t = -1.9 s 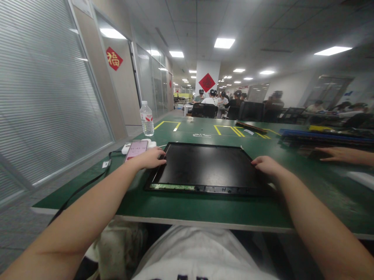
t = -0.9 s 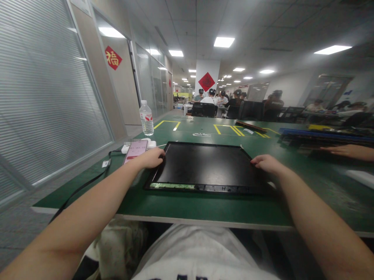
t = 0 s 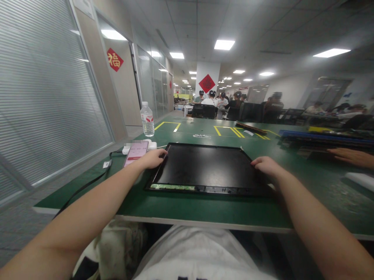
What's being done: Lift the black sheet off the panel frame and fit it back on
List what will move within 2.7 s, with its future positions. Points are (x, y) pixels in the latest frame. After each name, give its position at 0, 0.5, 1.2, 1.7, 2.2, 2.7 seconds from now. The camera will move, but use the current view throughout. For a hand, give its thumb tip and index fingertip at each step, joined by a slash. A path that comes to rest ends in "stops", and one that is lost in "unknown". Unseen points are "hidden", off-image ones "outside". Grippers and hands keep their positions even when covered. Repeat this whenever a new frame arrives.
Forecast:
left hand: (162, 160)/(168, 155) (165, 155)/(170, 145) (172, 154)/(168, 146) (170, 154)/(169, 146) stops

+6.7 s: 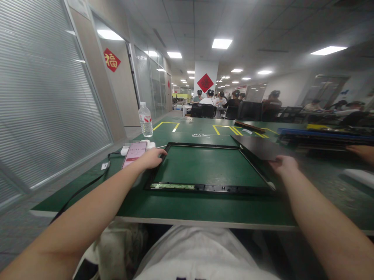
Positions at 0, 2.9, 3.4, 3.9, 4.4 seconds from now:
black sheet: hidden (222, 146) (205, 147) (199, 148) (198, 153)
left hand: (159, 159)/(166, 155) (170, 147)/(170, 145) (160, 142)/(161, 136) (159, 141)/(158, 136) (164, 145)/(161, 142)

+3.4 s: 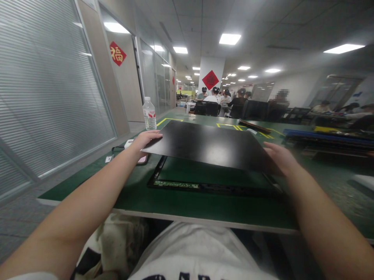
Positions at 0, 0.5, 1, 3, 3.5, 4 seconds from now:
black sheet: (209, 145) (203, 146) (202, 150) (208, 157) stops
left hand: (164, 137)/(164, 132) (163, 136)/(162, 131) (167, 141)/(165, 138) (176, 152)/(173, 149) stops
right hand: (262, 145)/(253, 146) (262, 147)/(251, 150) (267, 147)/(256, 149) (259, 151)/(255, 155) (257, 156)/(256, 158) (259, 157)/(257, 158)

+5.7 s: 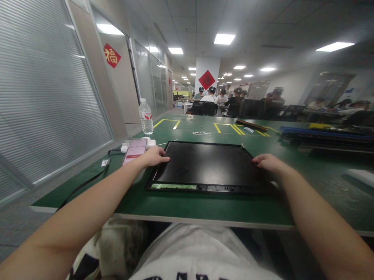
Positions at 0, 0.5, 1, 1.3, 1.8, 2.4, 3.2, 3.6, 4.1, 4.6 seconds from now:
left hand: (171, 160)/(166, 160) (171, 160)/(166, 160) (171, 160)/(166, 160) (173, 161)/(172, 154) (164, 183)/(179, 163) (163, 182)/(182, 163) (170, 162)/(173, 156) (162, 159)/(167, 159) stops

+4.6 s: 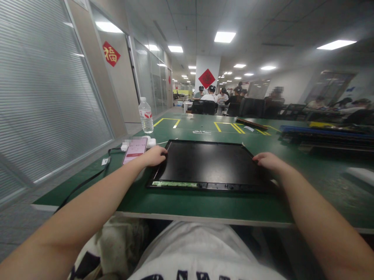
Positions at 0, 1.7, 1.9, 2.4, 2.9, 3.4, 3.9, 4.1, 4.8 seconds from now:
left hand: (163, 157)/(169, 156) (163, 156)/(169, 153) (163, 156)/(168, 155) (162, 156)/(168, 153) (162, 156)/(168, 154) (162, 155)/(169, 153) (161, 155)/(168, 152) (161, 156)/(169, 150) (165, 150)/(166, 140)

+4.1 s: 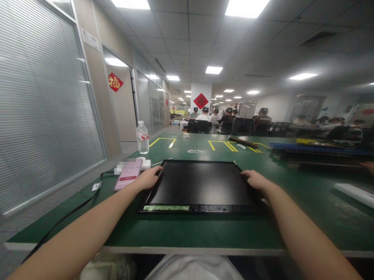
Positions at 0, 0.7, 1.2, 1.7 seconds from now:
left hand: (155, 177)/(164, 171) (159, 171)/(161, 161) (164, 167)/(159, 160) (165, 170)/(166, 164)

